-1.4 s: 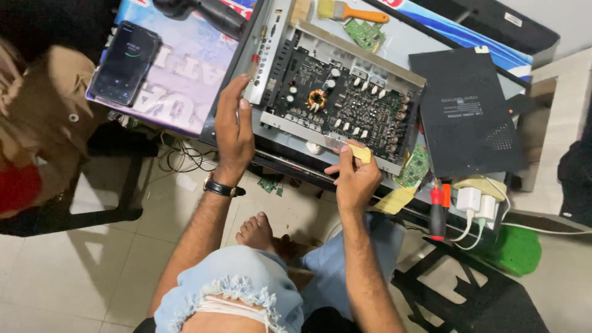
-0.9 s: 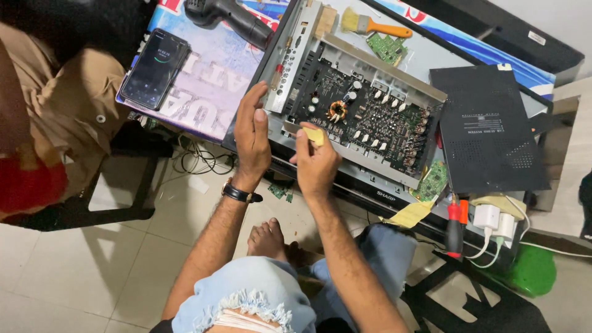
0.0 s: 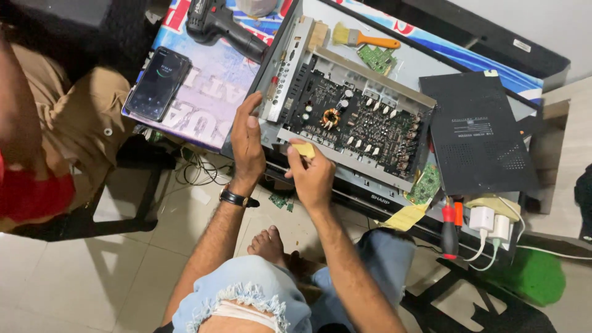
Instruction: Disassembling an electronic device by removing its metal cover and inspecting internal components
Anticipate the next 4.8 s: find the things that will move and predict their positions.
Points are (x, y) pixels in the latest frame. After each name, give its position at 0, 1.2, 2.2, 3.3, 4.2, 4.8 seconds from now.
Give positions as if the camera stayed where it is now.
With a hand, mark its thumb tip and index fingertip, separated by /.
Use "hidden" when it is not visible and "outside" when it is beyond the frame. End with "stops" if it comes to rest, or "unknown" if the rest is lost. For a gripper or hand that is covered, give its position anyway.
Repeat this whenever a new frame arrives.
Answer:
metal blade with yellow taped handle: (300, 148) (413, 180) (420, 192) (426, 198) (445, 173) (471, 127)
left hand: (251, 118)/(260, 96) (227, 115)/(221, 98) (301, 127)/(296, 111) (303, 143)/(304, 135) (311, 143)/(310, 142) (310, 145)/(305, 144)
right hand: (295, 151)/(293, 143) (405, 178)/(408, 170) (410, 188)/(414, 179) (427, 196)/(426, 192) (444, 171)/(441, 166) (476, 126)/(470, 125)

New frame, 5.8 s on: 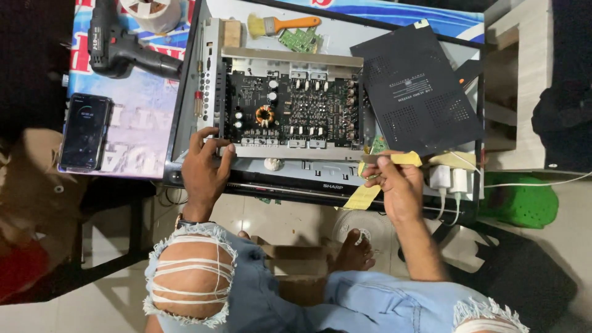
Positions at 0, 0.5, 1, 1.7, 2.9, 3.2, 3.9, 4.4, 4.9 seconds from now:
metal blade with yellow taped handle: (394, 159) (394, 161) (387, 160) (385, 156) (383, 158) (381, 157) (382, 157) (380, 159) (375, 162)
right hand: (385, 159)/(382, 156) (378, 162)/(381, 158) (371, 162)/(373, 161) (372, 158)/(373, 162) (367, 157)/(369, 165) (367, 158)/(368, 165) (368, 156)/(369, 163) (364, 161)/(366, 168) (358, 165)/(361, 169)

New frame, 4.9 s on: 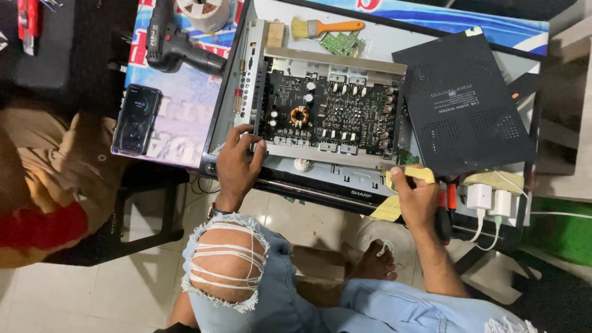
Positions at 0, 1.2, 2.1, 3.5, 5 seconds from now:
small white wad of tissue: (302, 165) hidden (256, 146) hidden hidden
left hand: (263, 142)/(260, 144) (306, 172)/(308, 161) (257, 157)/(256, 144) (382, 175)/(385, 176) (382, 172)/(379, 172)
right hand: (391, 172)/(394, 177) (396, 172)/(391, 184) (395, 173)/(391, 183) (408, 171)/(407, 166) (405, 168)/(403, 169)

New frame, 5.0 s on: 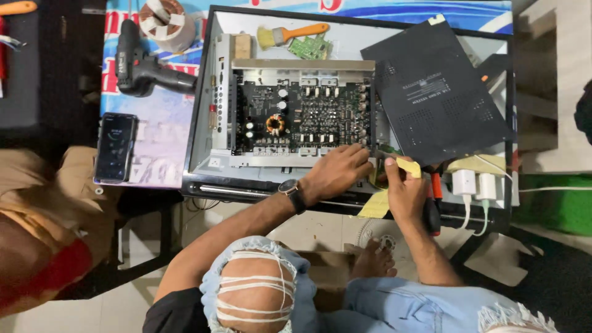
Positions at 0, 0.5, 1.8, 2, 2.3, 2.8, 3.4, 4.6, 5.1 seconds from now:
metal blade with yellow taped handle: (400, 163) (400, 166) (397, 162) (396, 160) (399, 161) (414, 160) (417, 162) (395, 160) (400, 162)
left hand: (366, 168)/(363, 169) (293, 166)/(286, 168) (239, 157)/(237, 158) (261, 160)/(259, 161) (308, 165)/(305, 167) (358, 167)/(359, 168) (371, 192)/(369, 190) (270, 68)/(262, 71) (233, 113)/(209, 114)
right hand: (389, 163)/(387, 163) (388, 164)/(385, 166) (386, 162)/(384, 165) (385, 161)/(384, 162) (387, 161)/(386, 159) (407, 158)/(396, 158) (414, 157)/(396, 154) (385, 159)/(378, 160) (391, 163)/(383, 161)

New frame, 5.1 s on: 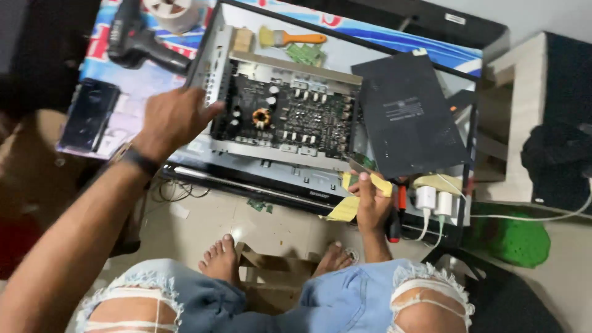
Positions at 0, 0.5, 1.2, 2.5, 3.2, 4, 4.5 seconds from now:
left hand: (221, 113)/(198, 111) (220, 149)/(201, 151) (219, 147)/(209, 151) stops
right hand: (365, 178)/(358, 175) (361, 178)/(358, 179) (357, 178)/(355, 183) (356, 176)/(354, 189) (349, 179)/(348, 189) (356, 180)/(353, 191) (356, 182)/(354, 193)

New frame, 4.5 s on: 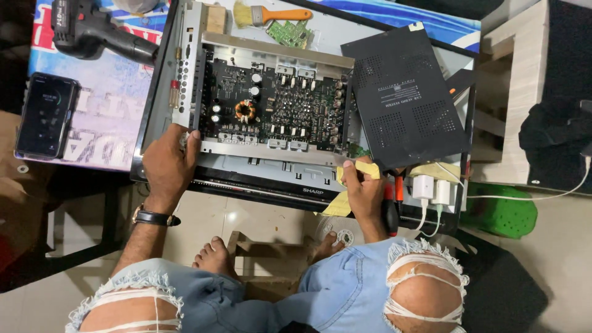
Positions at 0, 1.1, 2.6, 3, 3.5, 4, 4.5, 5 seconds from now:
metal blade with yellow taped handle: (361, 166) (355, 170) (321, 285) (317, 262) (337, 174) (332, 170) (343, 165) (340, 162)
left hand: (197, 132)/(187, 136) (193, 134)/(182, 135) (202, 142)/(195, 142) (199, 145)/(191, 144) (199, 138)/(190, 140) (193, 139)/(182, 140) (192, 139)/(182, 142) (203, 137)/(192, 140)
right hand: (350, 163)/(347, 174) (343, 171)/(341, 176) (315, 312)/(315, 315) (302, 274)/(305, 272) (320, 174)/(321, 171) (323, 170)/(318, 167) (336, 162)/(330, 159) (329, 160)/(328, 160)

